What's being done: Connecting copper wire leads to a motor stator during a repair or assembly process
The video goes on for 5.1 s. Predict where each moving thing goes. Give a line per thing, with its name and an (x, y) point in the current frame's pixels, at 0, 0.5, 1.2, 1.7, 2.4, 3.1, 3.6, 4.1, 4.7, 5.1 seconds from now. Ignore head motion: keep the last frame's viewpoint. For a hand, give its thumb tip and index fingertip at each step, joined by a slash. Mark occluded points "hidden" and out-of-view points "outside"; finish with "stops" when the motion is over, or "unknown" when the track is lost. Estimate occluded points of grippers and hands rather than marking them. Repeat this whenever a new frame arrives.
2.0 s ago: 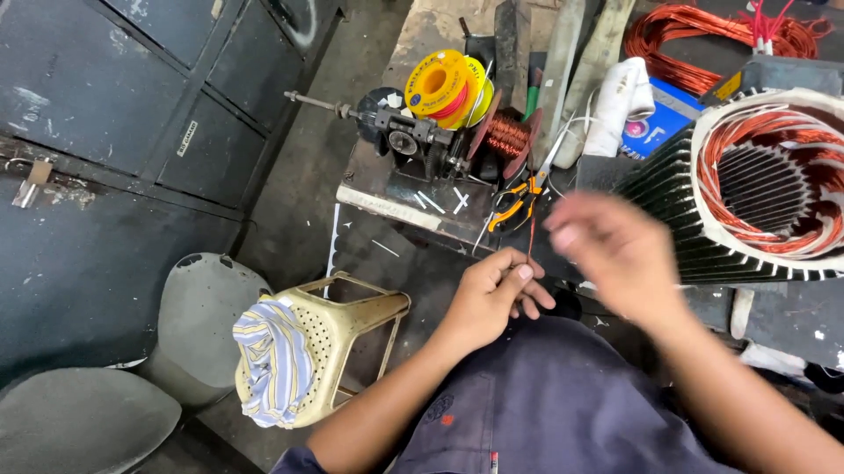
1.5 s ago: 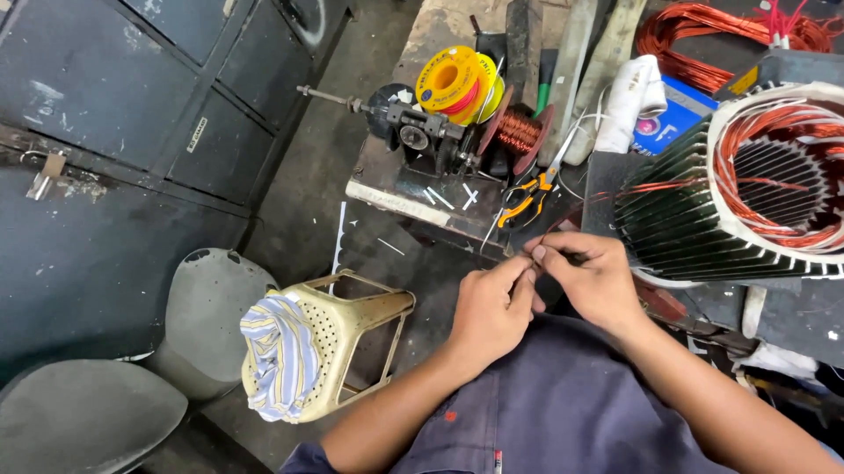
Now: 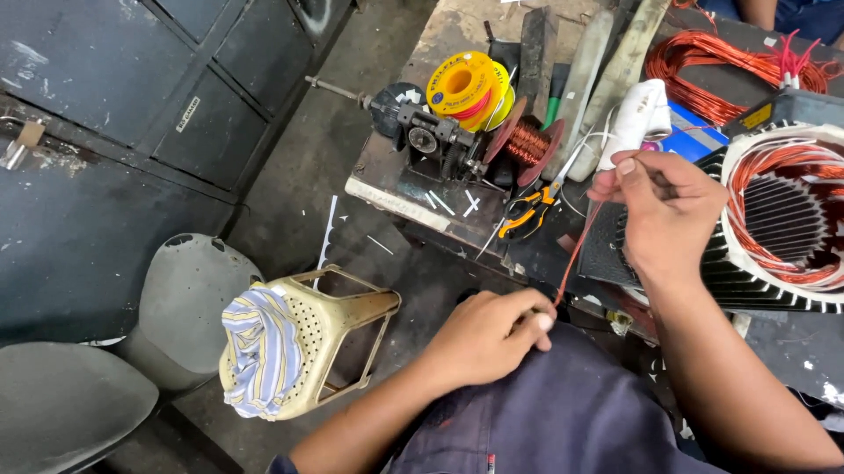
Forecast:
thin copper wire piece: (579, 248) (596, 235) (594, 237) (621, 220) (666, 219) (684, 205) (711, 174) (683, 196) (654, 185) (611, 226)
left hand: (544, 318)/(549, 323) (574, 276)/(590, 289) (557, 293)/(565, 306) (599, 245)/(594, 240) (636, 251)/(644, 278) (603, 274)/(612, 303) (524, 255)/(551, 245) (562, 249)/(554, 263) (596, 245)/(607, 254) (586, 267)/(600, 274)
right hand: (622, 157)/(615, 160) (619, 177)/(616, 183) (622, 159)/(619, 157) (655, 184)/(649, 181) (754, 152)/(763, 155) (793, 120)/(811, 122) (830, 113)/outside outside (599, 229)/(588, 215) (627, 198)/(619, 196)

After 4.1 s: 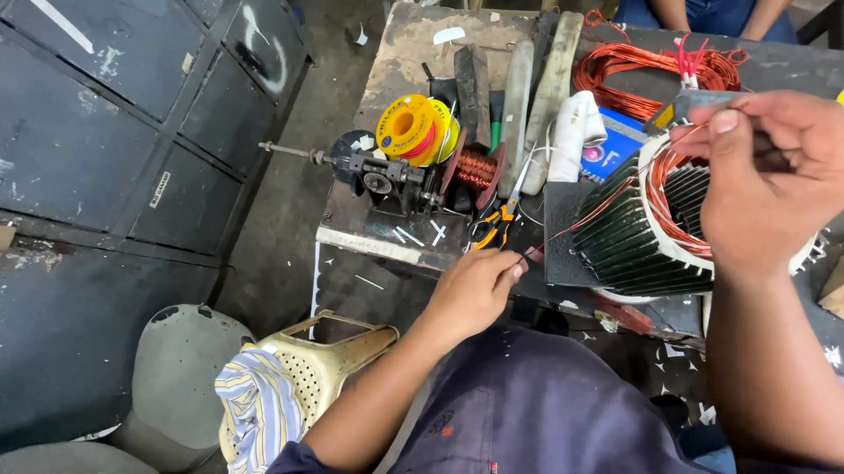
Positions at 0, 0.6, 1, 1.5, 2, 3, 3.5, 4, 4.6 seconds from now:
thin copper wire piece: (604, 204) (580, 196) (549, 241) (532, 242) (564, 219) (594, 229) (609, 236) (749, 219) (797, 183)
left hand: (515, 267)/(512, 281) (541, 260)/(552, 267) (534, 283)/(547, 286) (512, 273)/(520, 276) (517, 252)/(527, 248) (567, 251)/(575, 246) (570, 266)/(568, 290) (679, 242)/(691, 234) (713, 221)/(707, 205)
right hand: (731, 105)/(749, 107) (542, 244)/(531, 232) (559, 212)/(550, 212) (569, 205)/(562, 203) (612, 192)/(617, 198) (662, 182)/(676, 189) (708, 190)/(706, 196) outside outside

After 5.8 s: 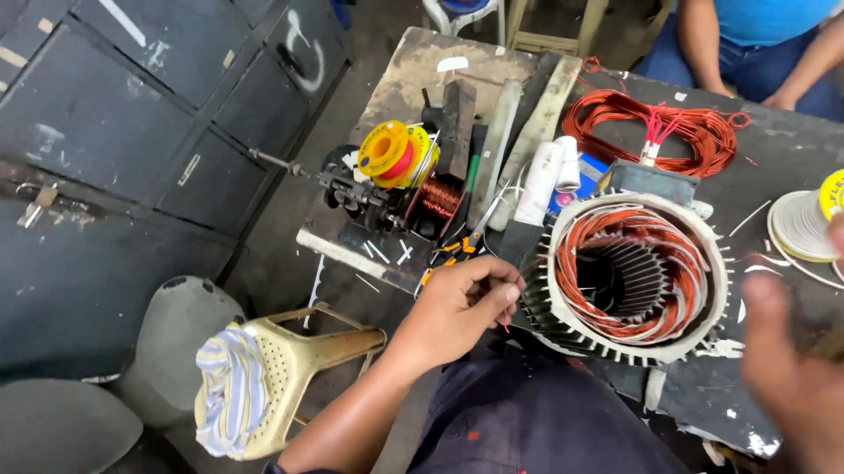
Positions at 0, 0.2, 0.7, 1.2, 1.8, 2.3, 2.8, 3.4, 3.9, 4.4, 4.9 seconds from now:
thin copper wire piece: (508, 320) (498, 324) (466, 337) (582, 302) outside outside outside outside (577, 374) hidden hidden
left hand: (514, 289)/(521, 297) (518, 299)/(523, 302) (448, 358)/(438, 362) (487, 331)/(482, 336) (794, 318)/(749, 352) outside/(838, 349) outside outside (615, 271)/(642, 255) (551, 135)/(550, 137) (576, 152)/(580, 127)
right hand: (744, 285)/(772, 256) (550, 321)/(533, 293) (494, 337)/(493, 325) (713, 321)/(702, 287) outside outside outside outside (763, 277)/(759, 248) (667, 291)/(674, 273) (691, 278)/(685, 261)

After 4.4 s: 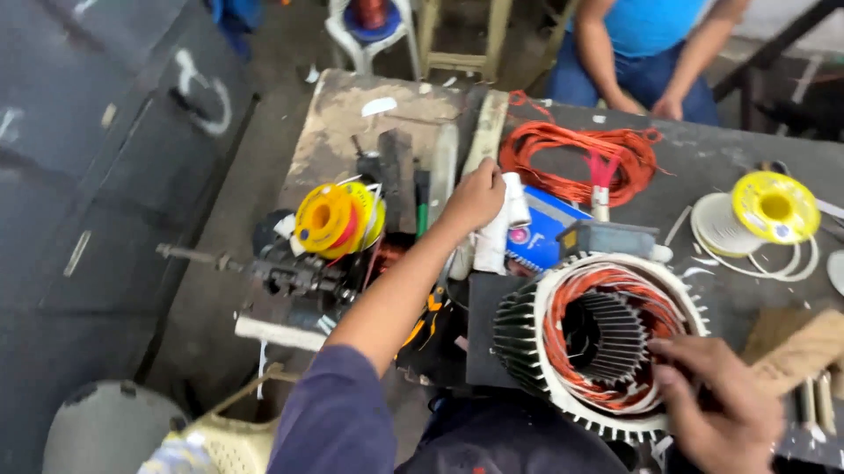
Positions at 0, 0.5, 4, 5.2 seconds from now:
white cotton tape roll: (493, 237) (493, 237) hidden (569, 320)
left hand: (497, 182)/(496, 183) (521, 190)/(519, 164) unknown
right hand: (661, 364)/(664, 344) (695, 368)/(683, 347) (659, 398)/(579, 323) outside

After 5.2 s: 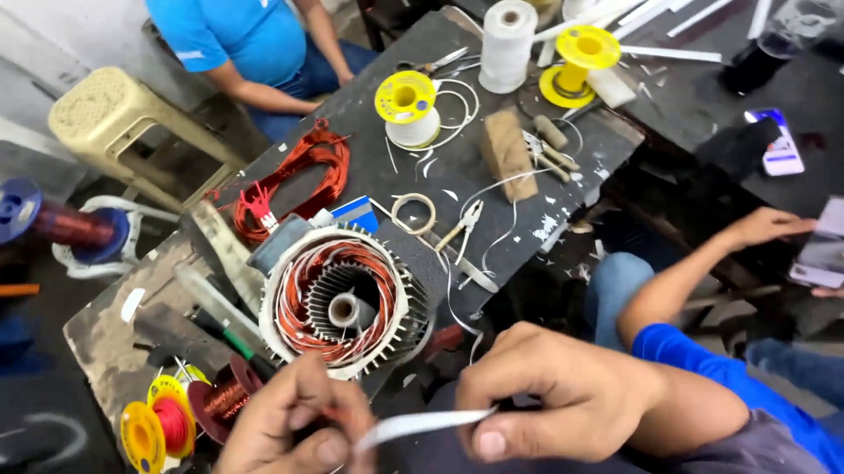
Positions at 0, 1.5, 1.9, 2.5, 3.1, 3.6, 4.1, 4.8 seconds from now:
thin copper wire piece: (332, 415) (513, 468) hidden hidden outside outside outside (304, 399)
long white tape strip: (422, 423) (445, 431) outside outside outside (372, 423) (300, 229) (347, 392)
left hand: (361, 445)/(308, 421) outside/(497, 451) outside outside outside outside (254, 326)/(226, 348) (359, 408)/(325, 444)

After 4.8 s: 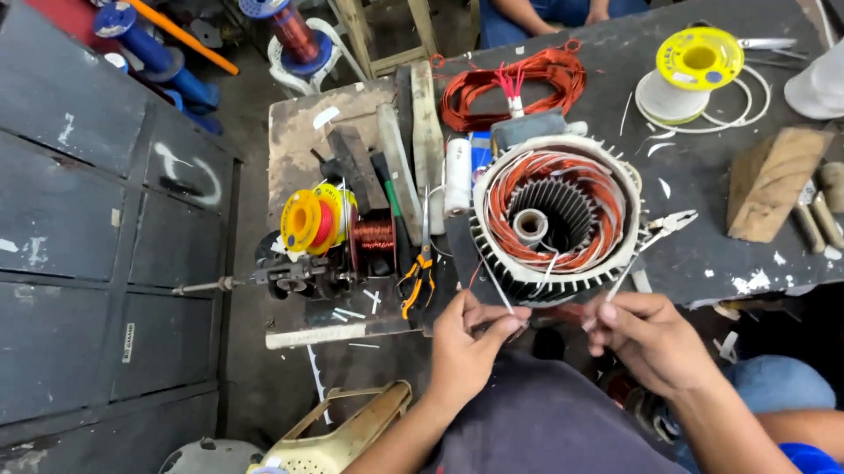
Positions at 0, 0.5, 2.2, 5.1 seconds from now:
thin copper wire piece: (475, 276) (495, 280) hidden hidden
long white tape strip: (504, 296) (530, 303) (157, 383) outside
left hand: (516, 316)/(473, 324) (545, 324)/(498, 333) unknown
right hand: (598, 307)/(581, 309) (561, 308)/(545, 308) (432, 312)/(440, 331) unknown

